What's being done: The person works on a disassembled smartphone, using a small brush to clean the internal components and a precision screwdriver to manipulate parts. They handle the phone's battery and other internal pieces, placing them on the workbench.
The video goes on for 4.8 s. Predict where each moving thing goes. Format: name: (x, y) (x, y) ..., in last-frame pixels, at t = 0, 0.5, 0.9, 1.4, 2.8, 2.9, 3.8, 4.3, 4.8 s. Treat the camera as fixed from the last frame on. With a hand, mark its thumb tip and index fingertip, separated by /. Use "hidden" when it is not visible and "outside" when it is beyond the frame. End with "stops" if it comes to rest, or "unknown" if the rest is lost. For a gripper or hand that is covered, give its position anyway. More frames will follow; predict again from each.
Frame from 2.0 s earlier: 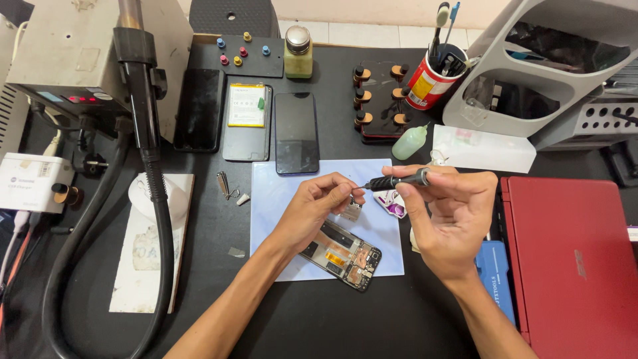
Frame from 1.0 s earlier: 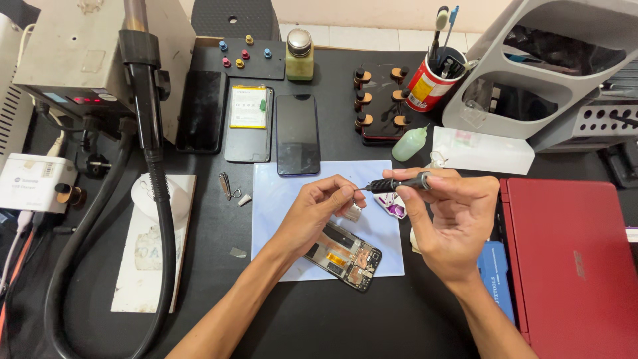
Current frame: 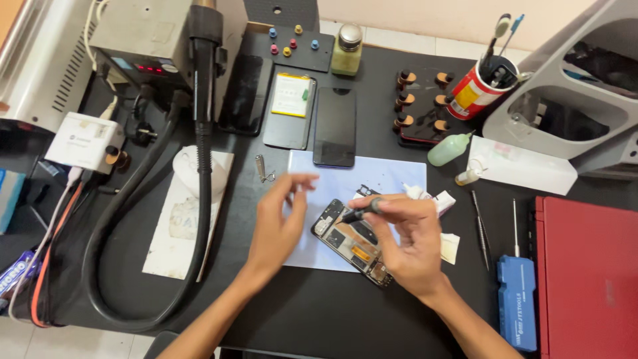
black precision screwdriver: (363, 211) (326, 217) (323, 217) (323, 222) (314, 220) (333, 207) (450, 182) (433, 194) (402, 191)
opened smartphone chassis: (351, 242) (351, 242) (351, 242) (351, 242) (351, 242) (351, 242) (358, 249) (340, 240) (309, 225)
left hand: (303, 192)/(314, 179) (290, 260)/(310, 236) (292, 263)/(311, 235) (294, 262)/(313, 232) (294, 262)/(311, 236) (295, 260)/(312, 235) (350, 274)/(379, 229) (355, 277)/(353, 220) (312, 224)/(310, 198)
right hand: (371, 220)/(387, 206) (332, 226)/(332, 214) (328, 226)/(329, 213) (316, 230)/(325, 216) (321, 230)/(320, 220) (342, 218)/(348, 205) (455, 188)/(450, 176) (430, 199)/(422, 179) (378, 191)/(382, 190)

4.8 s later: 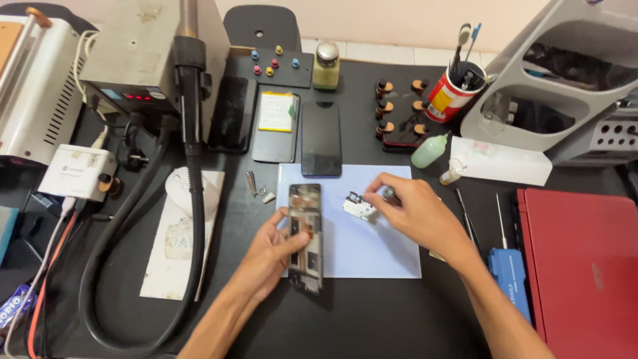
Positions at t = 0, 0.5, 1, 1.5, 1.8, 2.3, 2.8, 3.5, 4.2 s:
black precision screwdriver: (390, 195) (299, 105) (307, 90) (305, 92) (311, 99) (364, 191) (350, 230) (354, 233) (345, 241)
opened smartphone chassis: (305, 237) (276, 216) (273, 215) (273, 216) (274, 216) (286, 224) (303, 223) stops
white phone battery with yellow edges: (276, 112) (276, 112) (276, 112) (276, 112) (280, 104) (330, 198) (312, 232) (316, 232) (310, 235)
left hand: (307, 234)/(303, 209) (280, 210)/(268, 194) (277, 208)/(266, 201) (277, 208)/(267, 203) (277, 208)/(268, 200) (285, 215)/(276, 207) (287, 226)/(289, 207) (292, 228)/(292, 206) (293, 227)/(294, 205)
right hand: (368, 197)/(372, 196) (289, 113)/(307, 109) (296, 96)/(312, 97) (294, 97)/(310, 90) (286, 105)/(294, 96) (341, 204)/(339, 202) (325, 238)/(328, 235) (328, 239)/(330, 235) (322, 240)/(330, 229)

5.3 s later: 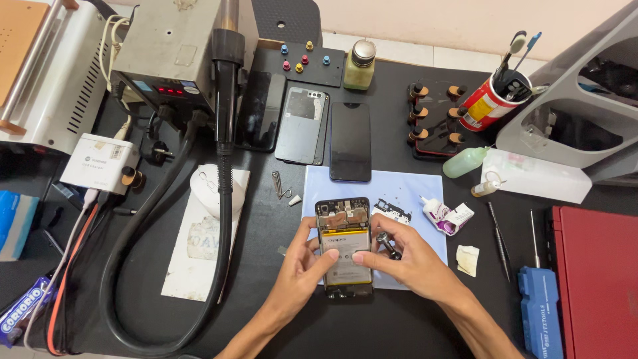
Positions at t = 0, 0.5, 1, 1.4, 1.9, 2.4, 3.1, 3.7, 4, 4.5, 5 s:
black precision screwdriver: (389, 246) (391, 243) (396, 203) (321, 138) (311, 127) (368, 160) (412, 229) (466, 208) (469, 203) (423, 223) (422, 224)
opened smartphone chassis: (345, 248) (341, 253) (314, 242) (310, 240) (309, 240) (315, 245) (338, 252) (340, 234) (346, 242) (362, 259) (364, 259)
white phone battery with yellow edges: (346, 258) (342, 261) (317, 247) (315, 246) (316, 246) (321, 252) (338, 257) (340, 241) (346, 250) (362, 267) (363, 267)
black and silver motherboard cover plate: (392, 212) (392, 212) (392, 212) (392, 212) (392, 212) (392, 212) (388, 219) (412, 204) (406, 201) (366, 225) (365, 226)
left hand: (334, 252)/(334, 222) (334, 244)/(338, 225) (305, 227)/(308, 217) (301, 224)/(304, 216) (301, 225)/(302, 222) (311, 230)/(313, 224) (335, 234)/(335, 220) (339, 220)/(338, 209) (343, 228)/(342, 212) (361, 244)/(361, 230) (363, 245)/(362, 233)
right hand: (353, 259)/(359, 248) (358, 258)/(359, 244) (368, 206)/(377, 214) (302, 145)/(316, 140) (292, 140)/(311, 119) (353, 184)/(363, 165) (393, 237)/(414, 221) (434, 214)/(442, 195) (435, 207)/(432, 192) (390, 227)/(390, 216) (389, 227)/(389, 217)

